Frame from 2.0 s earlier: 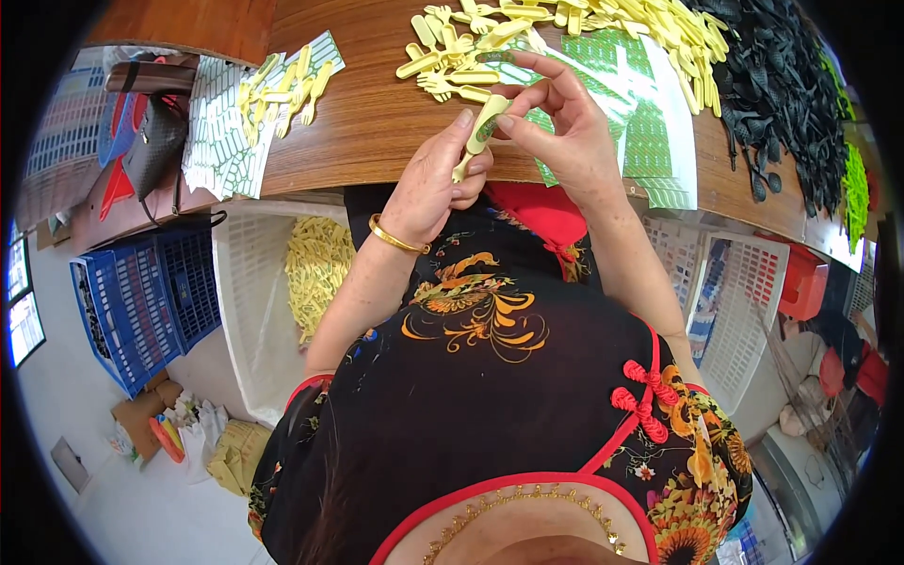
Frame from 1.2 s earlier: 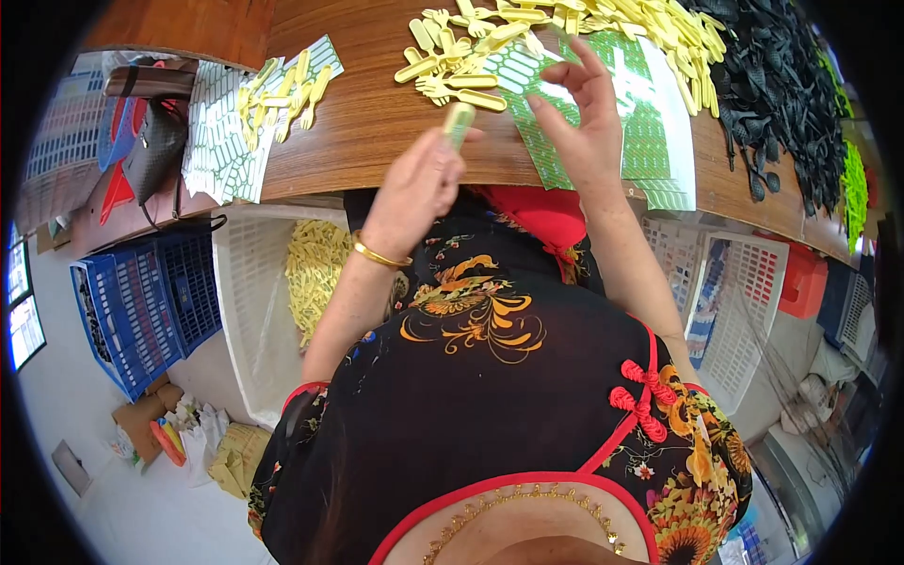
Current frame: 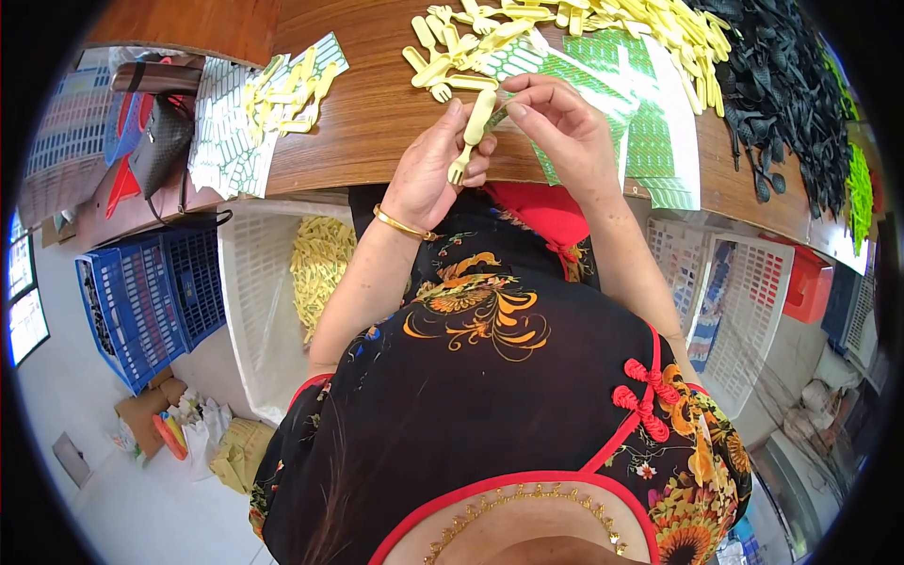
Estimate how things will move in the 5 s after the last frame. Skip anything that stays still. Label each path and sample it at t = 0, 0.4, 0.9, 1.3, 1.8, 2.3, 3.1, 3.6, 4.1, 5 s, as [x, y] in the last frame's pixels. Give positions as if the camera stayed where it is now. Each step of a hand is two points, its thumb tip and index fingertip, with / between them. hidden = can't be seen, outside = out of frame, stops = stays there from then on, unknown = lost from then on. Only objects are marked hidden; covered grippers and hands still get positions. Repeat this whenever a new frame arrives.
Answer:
green sticker sheet: [544, 92] [544, 92] [544, 92] [544, 92] [544, 92] [558, 120] [581, 91] [548, 133] [551, 123] [540, 139]
left hand: [454, 101]/[497, 107] [457, 99]/[499, 125] [459, 103]/[505, 122] [499, 132]/[517, 134] [331, 102]/[294, 83] [513, 138]/[511, 115] [504, 112]/[503, 95] [522, 115]/[539, 103] [520, 110]/[541, 106] [513, 113]/[535, 107]
right hand: [516, 111]/[512, 105] [512, 113]/[508, 109] [510, 115]/[508, 111] [505, 118]/[513, 103] [555, 120]/[560, 90] [563, 148]/[570, 115] [599, 125]/[604, 100] [570, 134]/[569, 110] [566, 134]/[569, 120] [561, 137]/[565, 130]

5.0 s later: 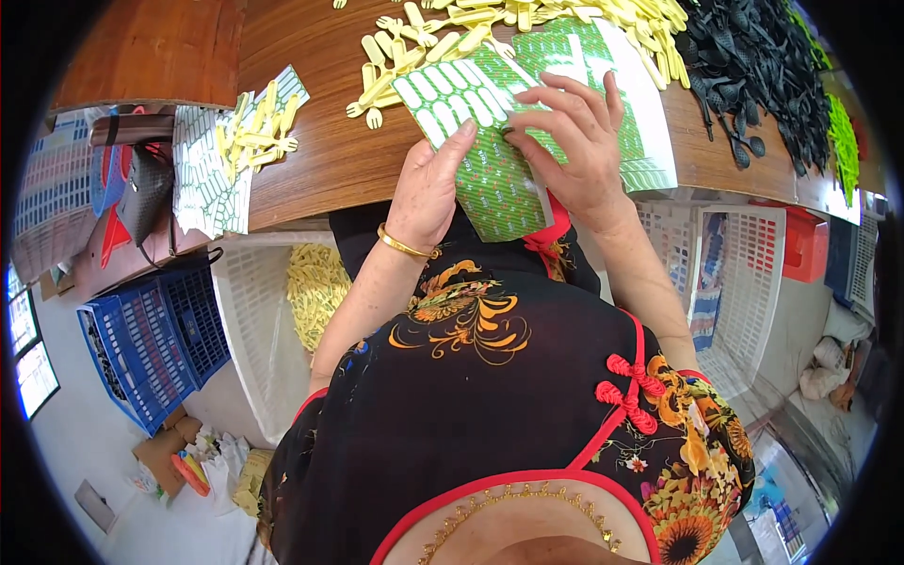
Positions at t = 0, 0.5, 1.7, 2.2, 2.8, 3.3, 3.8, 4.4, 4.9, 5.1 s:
yellow plastic fork: [381, 102] [381, 102] [381, 102] [381, 102] [381, 102] [381, 102] [402, 92] [442, 130] [421, 124] [428, 141]
green sticker sheet: [480, 145] [471, 132] [492, 151] [501, 154] [503, 146] [520, 118] [497, 125] stops
green oblong sticker: hidden hidden hidden hidden hidden [573, 97] [528, 115] [460, 121] [492, 97] [459, 114]
green oblong sticker: hidden hidden hidden hidden hidden [613, 50] [553, 61] [463, 50] [508, 37] [462, 45]
green oblong sticker: hidden hidden hidden hidden hidden [680, 35] [617, 32] outside outside hidden
left hand: [465, 121]/[489, 110] [457, 113]/[479, 114] [466, 114]/[494, 131] [472, 111]/[502, 132] [479, 110]/[507, 127] [500, 87]/[493, 96] [420, 99]/[415, 85] [423, 101]/[468, 112] [425, 112]/[469, 125] [415, 113]/[464, 122]
right hand: [518, 136]/[519, 128] [523, 132]/[513, 106] [508, 137]/[499, 77] [520, 143]/[527, 101] [522, 136]/[535, 75] [595, 103]/[686, 61] [546, 117]/[624, 49] [481, 104]/[527, 13] [509, 83]/outside [483, 95]/outside

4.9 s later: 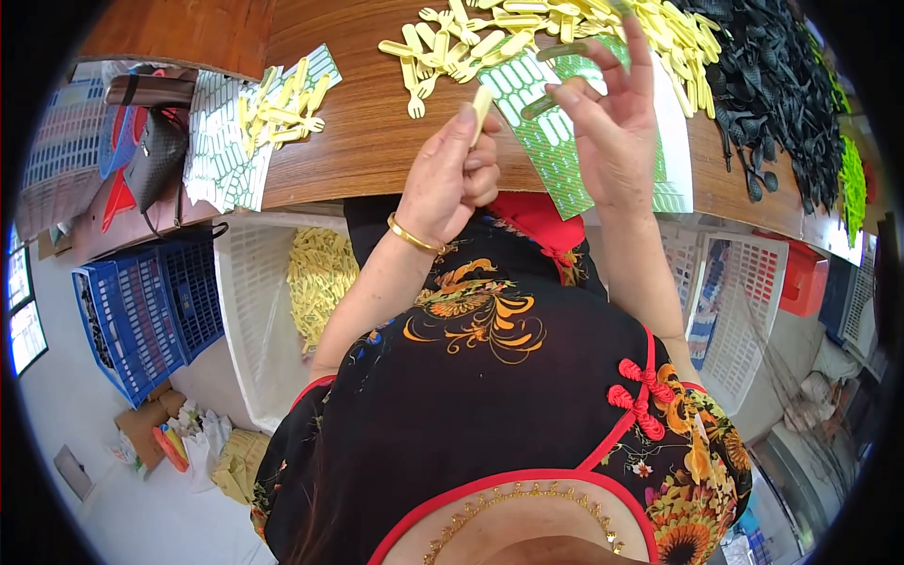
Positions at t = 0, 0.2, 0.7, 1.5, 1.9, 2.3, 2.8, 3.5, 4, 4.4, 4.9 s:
yellow plastic fork: [475, 123] [477, 140] [486, 144] [491, 147] [493, 146] [493, 144] [475, 150] hidden hidden hidden hidden
yellow plastic fork: [411, 83] [411, 83] [411, 83] [411, 83] [411, 83] [411, 83] [411, 83] [408, 64] [450, 136] [464, 141] [467, 142]
green oblong sticker: [538, 106] [507, 118] [494, 136] [496, 138] [497, 138] [500, 134] [480, 129] hidden hidden hidden hidden
green oblong sticker: [562, 49] [519, 51] [496, 56] [495, 59] [496, 58] [520, 48] [544, 40] [519, 105] [480, 114] [471, 125] [474, 127]
green oblong sticker: [619, 6] hidden hidden hidden hidden hidden [603, 10] [580, 25] [520, 15] [499, 25] [490, 28]
left hand: [467, 110]/[508, 129] [455, 109]/[503, 125] [465, 112]/[511, 131] [476, 116]/[510, 137] [477, 116]/[510, 136] [500, 132]/[521, 144] [483, 142]/[509, 129] [411, 74]/[398, 54] [432, 114]/[469, 105] [451, 109]/[483, 112] [450, 106]/[489, 118]
right hand: [559, 95]/[614, 20] [535, 103]/[601, 11] [513, 113]/[567, 10] stops

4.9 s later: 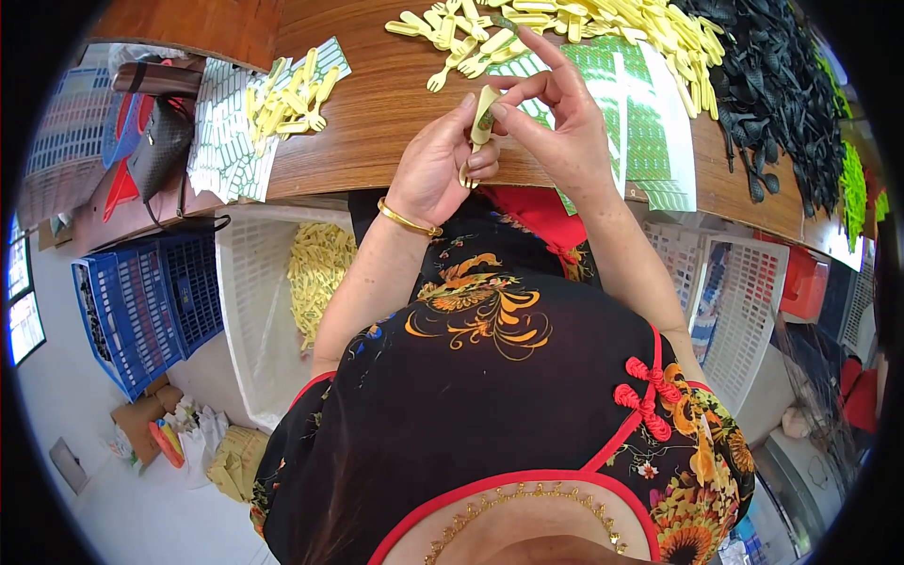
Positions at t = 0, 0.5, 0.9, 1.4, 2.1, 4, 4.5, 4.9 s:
yellow plastic fork: [479, 133] [483, 135] [487, 139] [451, 124] hidden hidden hidden hidden
yellow plastic fork: [410, 30] [410, 30] [410, 30] [410, 30] [410, 36] [486, 121] stops
green oblong sticker: [486, 119] [491, 116] [497, 118] [456, 105] hidden hidden hidden hidden
green oblong sticker: [504, 23] [507, 25] [514, 23] [583, 14] [568, 41] [494, 111] stops
left hand: [462, 98]/[500, 111] [491, 119]/[514, 112] [503, 125]/[521, 126] [452, 116]/[467, 98] [413, 43]/[410, 30] [461, 95]/[515, 117] [457, 94]/[504, 126] [467, 96]/[505, 129]
right hand: [502, 109]/[522, 34] [505, 108]/[525, 36] [508, 109]/[530, 36] [533, 94]/[587, 30] [541, 114]/[574, 56] [519, 109]/[519, 100] stops

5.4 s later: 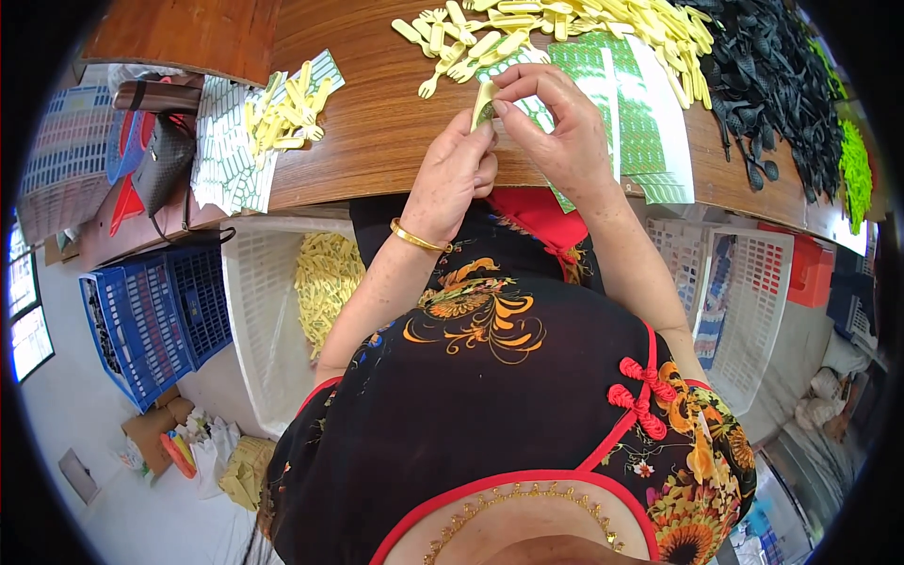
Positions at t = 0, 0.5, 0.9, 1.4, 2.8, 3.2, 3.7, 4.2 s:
yellow plastic fork: [480, 120] [488, 121] [485, 123] [496, 138] hidden hidden hidden hidden
green oblong sticker: [486, 113] [494, 115] [491, 118] [506, 132] hidden hidden hidden hidden
left hand: [478, 116]/[502, 124] [498, 127]/[514, 130] [496, 130]/[510, 138] [495, 146]/[518, 136] [515, 130]/[525, 141] [510, 124]/[517, 135] [514, 124]/[517, 130] [506, 124]/[507, 129]
right hand: [506, 108]/[508, 99] [513, 105]/[519, 95] [508, 106]/[513, 97] [525, 91]/[535, 69] [553, 151]/[547, 134] [551, 147]/[547, 136] stops

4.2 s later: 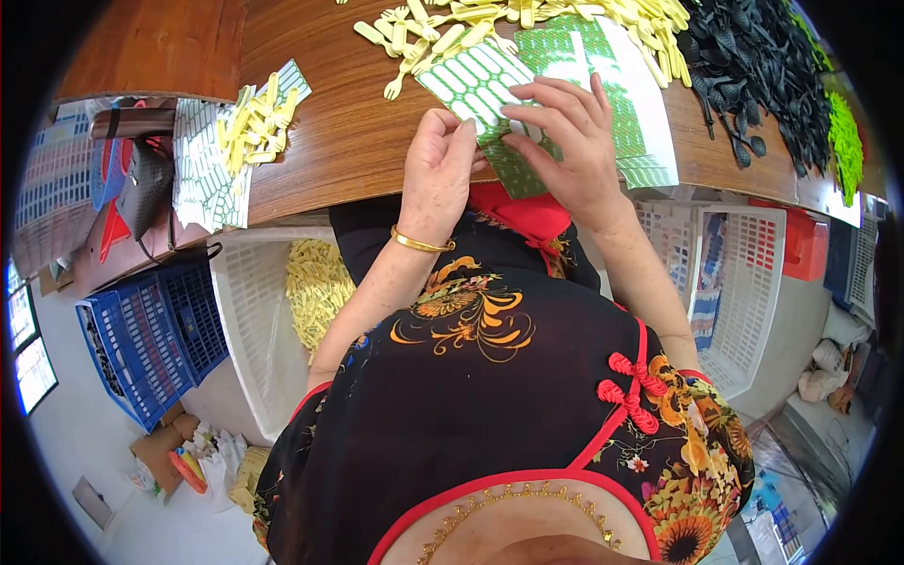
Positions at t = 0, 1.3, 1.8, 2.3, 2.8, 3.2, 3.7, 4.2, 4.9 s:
yellow plastic fork: [407, 66] [407, 66] [407, 66] [407, 66] [407, 66] [407, 66] [407, 66] [407, 66] [410, 47]
green sticker sheet: [493, 113] [502, 127] [510, 118] [515, 117] [517, 116] [517, 118] [520, 107] [532, 68] [530, 59]
green oblong sticker: hidden hidden hidden hidden hidden hidden hidden [680, 61] [585, 31]
left hand: [471, 120]/[474, 125] [477, 119]/[479, 128] [497, 122]/[488, 127] [495, 117]/[487, 122] [500, 115]/[494, 118] [497, 116]/[489, 120] [497, 98]/[494, 99] [504, 38]/[494, 34] [402, 42]/[410, 26]
right hand: [518, 134]/[516, 125] [515, 137]/[491, 101] [529, 137]/[510, 86] [528, 132]/[519, 89] [529, 134]/[526, 80] [525, 137]/[510, 88] [543, 133]/[537, 99] [626, 114]/[690, 79] [548, 106]/[598, 48]

